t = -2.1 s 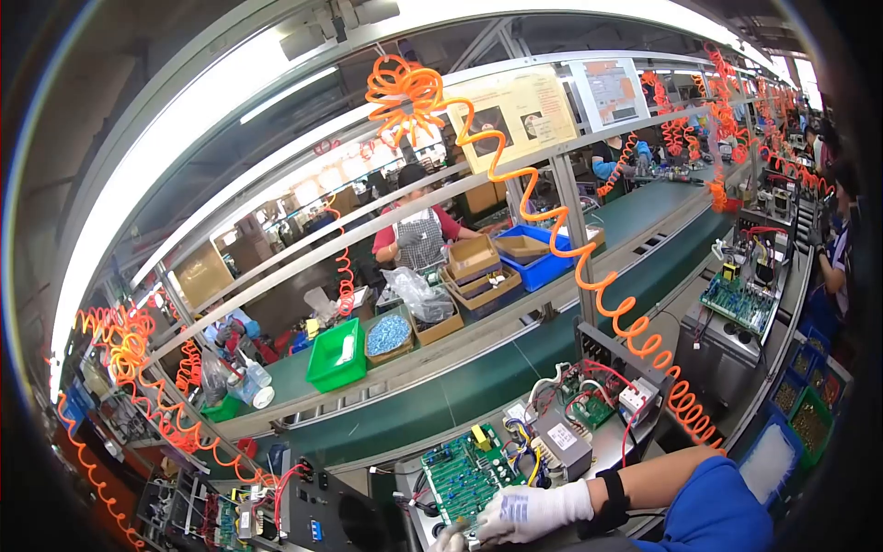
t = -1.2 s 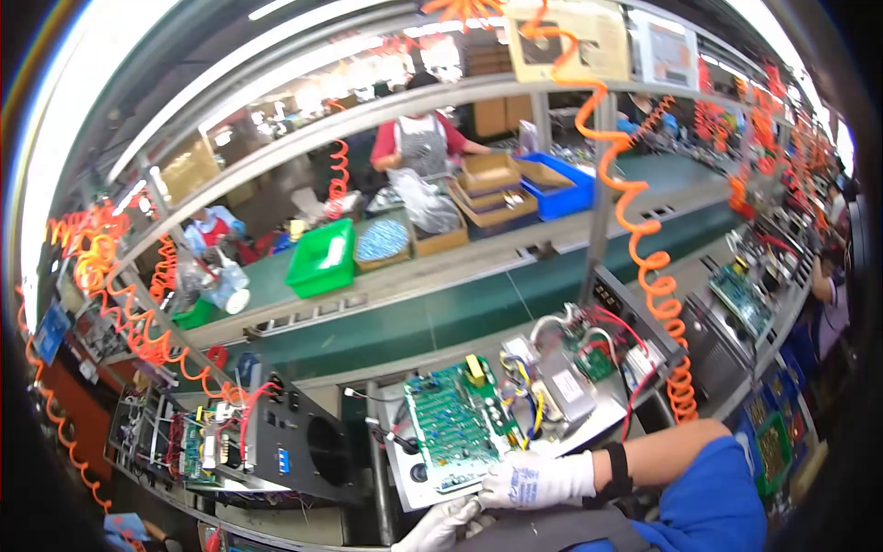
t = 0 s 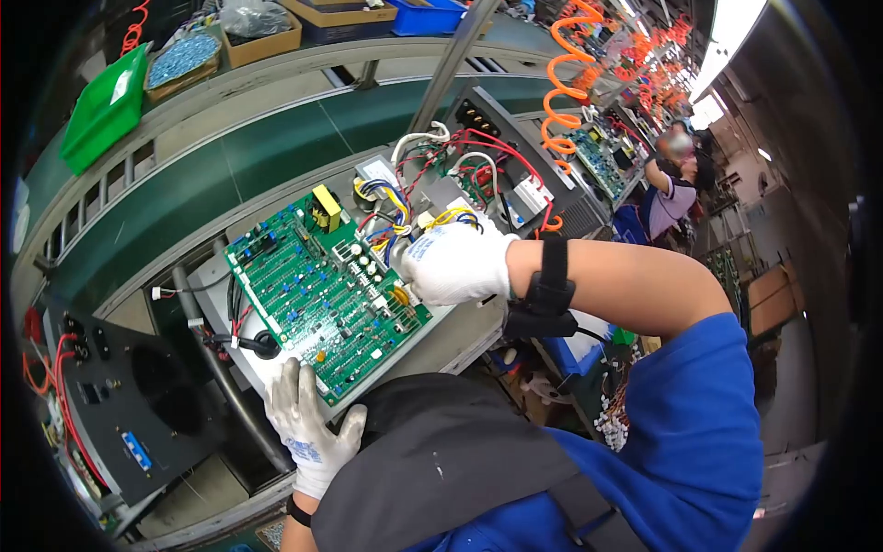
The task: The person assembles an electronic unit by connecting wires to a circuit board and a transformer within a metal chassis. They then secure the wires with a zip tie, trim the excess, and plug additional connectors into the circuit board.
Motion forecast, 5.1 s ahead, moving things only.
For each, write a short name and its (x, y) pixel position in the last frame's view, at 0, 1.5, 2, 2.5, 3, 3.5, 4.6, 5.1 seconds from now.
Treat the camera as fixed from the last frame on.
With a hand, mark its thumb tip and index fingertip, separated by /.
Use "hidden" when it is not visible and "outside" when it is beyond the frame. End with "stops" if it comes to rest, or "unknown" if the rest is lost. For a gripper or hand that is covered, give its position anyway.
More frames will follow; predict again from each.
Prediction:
thick black wire: hidden hidden hidden hidden hidden (531, 201) hidden (385, 201)
left hand: (357, 409)/(307, 368) (322, 386)/(313, 373) (320, 386)/(308, 373) (321, 386)/(311, 372) (328, 387)/(311, 370) (413, 348)/(398, 303) (461, 251)/(449, 240) (360, 230)/(348, 214)
right hand: (423, 285)/(428, 275) (427, 285)/(423, 277) (430, 286)/(413, 269) (426, 293)/(416, 282) (411, 286)/(409, 274) (570, 268)/(560, 270) (488, 172)/(469, 175) (427, 213)/(408, 184)

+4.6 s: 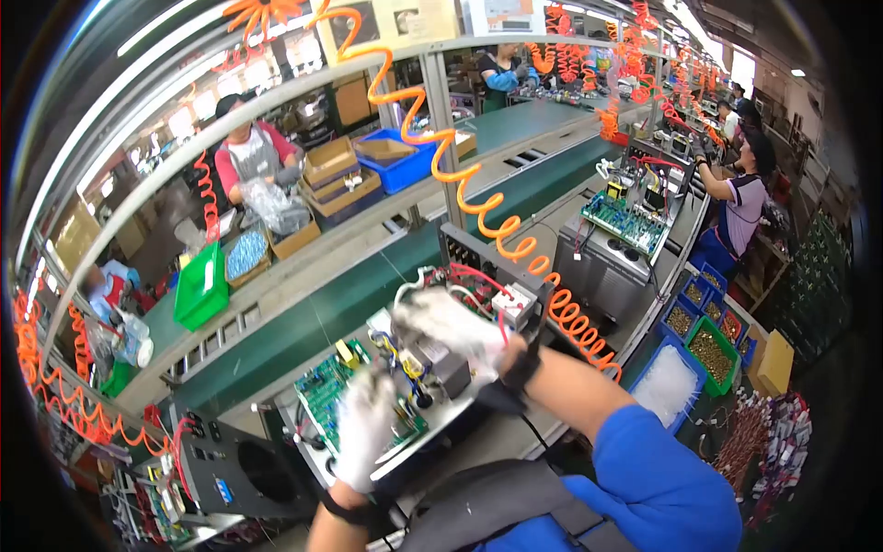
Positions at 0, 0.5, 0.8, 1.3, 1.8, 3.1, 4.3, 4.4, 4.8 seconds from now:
thick black wire: hidden (340, 355) (334, 359) (340, 350) (359, 358) (412, 320) (395, 303) (392, 325) (394, 329)
left hand: (383, 380)/(384, 373) (335, 372)/(331, 363) (324, 371)/(326, 364) (318, 375)/(313, 363) (276, 402)/(260, 370) (343, 471)/(319, 448) (374, 367)/(370, 339) (370, 369)/(368, 336) (394, 361)/(386, 357)
right hand: (401, 320)/(401, 322) (359, 360)/(346, 344) (352, 368)/(349, 360) (360, 345)/(354, 343) (369, 397)/(378, 392) (397, 397)/(397, 394) (442, 318)/(428, 307) (412, 318)/(403, 311) (409, 320)/(399, 324)

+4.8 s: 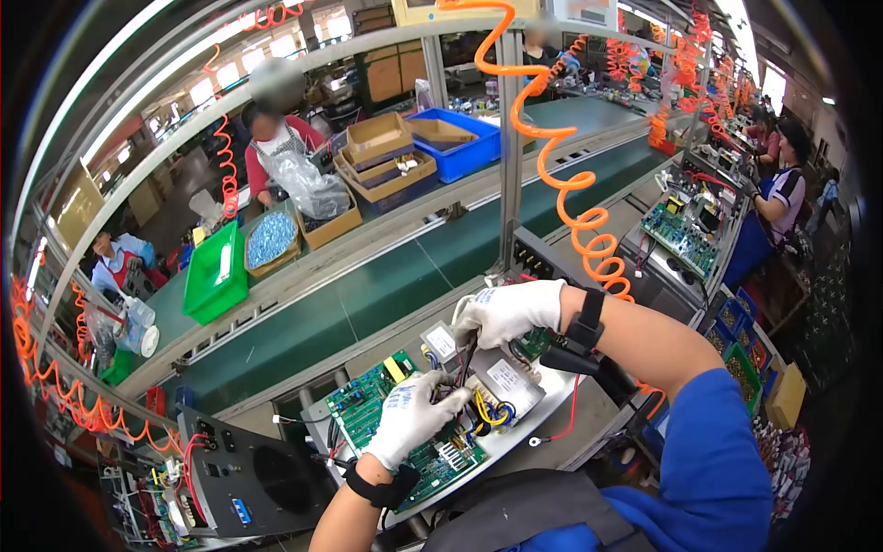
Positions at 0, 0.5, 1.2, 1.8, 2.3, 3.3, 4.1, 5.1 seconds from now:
thin black cable with white connector: (304, 421) (304, 421) (304, 414) (305, 421) (277, 420) (300, 416) stops
red and black cable with connector: (333, 447) (333, 447) (333, 447) (333, 447) (333, 447) (331, 440) (340, 453) (351, 478)
thick black wire: (466, 355) (459, 363) (444, 372) hidden hidden (470, 343) stops
left hand: (464, 393)/(448, 383) (450, 397)/(442, 376) (280, 414)/(287, 406) (316, 422)/(324, 418) (247, 416)/(264, 418) (316, 453)/(315, 455) (310, 465)/(311, 468) (330, 479)/(332, 480)
right hand: (484, 344)/(468, 346) (491, 338)/(478, 344) (474, 395)/(454, 382) (310, 439)/(289, 412) (299, 414)/(296, 386) (482, 398)/(469, 382) (462, 397)/(457, 374) (360, 385)/(363, 399)

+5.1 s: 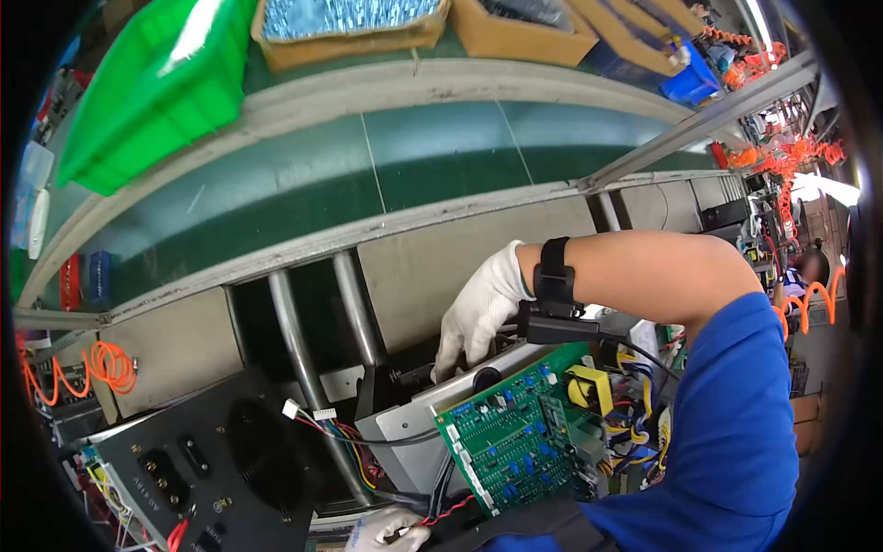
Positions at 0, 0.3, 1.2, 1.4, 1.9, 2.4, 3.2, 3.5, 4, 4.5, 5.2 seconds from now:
thin black cable with white connector: (364, 440) (364, 440) (364, 440) (364, 440) (364, 440) hidden hidden hidden (359, 401) (443, 506) (463, 477)
red and black cable with connector: (444, 512) (445, 513) (462, 547) (481, 551) (459, 523) (454, 488) (456, 491) (446, 475) (436, 452) stops
left hand: (425, 528)/(421, 524) (420, 532)/(422, 525) outside/(415, 521) outside/(461, 521) (465, 519)/(458, 508) (465, 456)/(447, 469) (465, 454)/(447, 467) (455, 436)/(427, 442) (293, 400)/(313, 391) (405, 540)/(409, 519) (493, 493)/(467, 492)
right hand: (478, 370)/(463, 384) (495, 358)/(479, 380) outside/(509, 545) outside/(509, 547) (605, 551)/(608, 510) (779, 359)/(776, 336) (764, 343)/(761, 322) (769, 348)/(765, 327) (755, 335)/(755, 313) stops

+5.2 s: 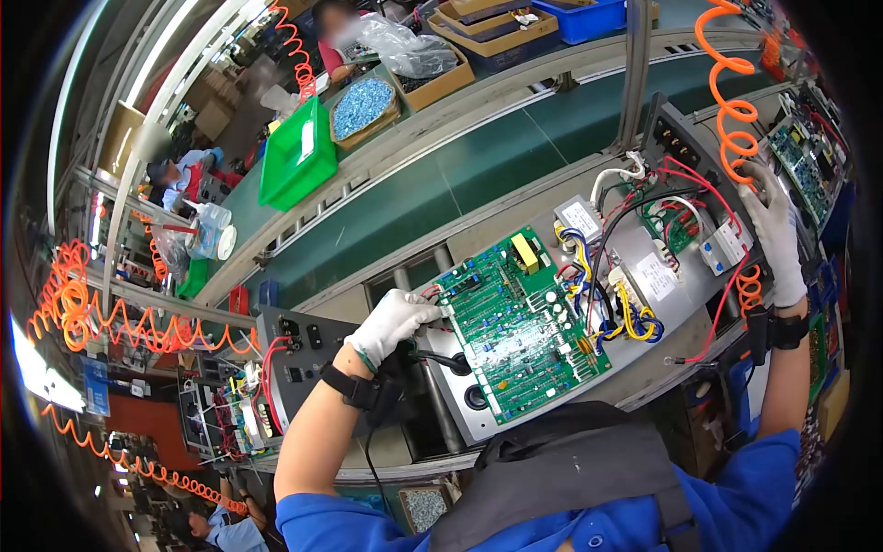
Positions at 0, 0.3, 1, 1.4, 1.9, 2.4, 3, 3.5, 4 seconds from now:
multicolored wire harness: hidden hidden hidden (413, 343) (482, 448) (493, 429) (494, 429) (485, 433) (485, 433)
left hand: (444, 316)/(438, 325) (439, 316)/(442, 321) (408, 290)/(415, 297) (390, 328)/(399, 326) (466, 421)/(472, 434) (483, 397)/(481, 411) (488, 400)/(485, 411) (422, 330)/(399, 323) (448, 314)/(434, 315)

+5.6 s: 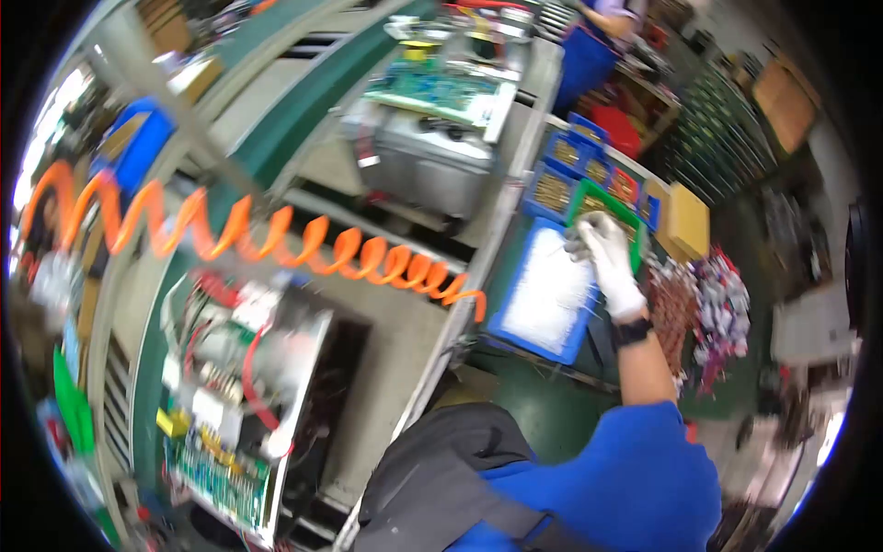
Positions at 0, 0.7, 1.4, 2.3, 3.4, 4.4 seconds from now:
white zip tie: hidden outside outside (268, 533) (261, 547) (263, 545)
left hand: outside/(333, 536) outside/(297, 544) outside/(277, 544) (250, 541)/(249, 535) (263, 551)/(264, 548) (250, 551)/(247, 539)
right hand: (571, 228)/(564, 230) outside outside (262, 547)/(271, 544) (273, 548)/(257, 545) (271, 546)/(272, 535)

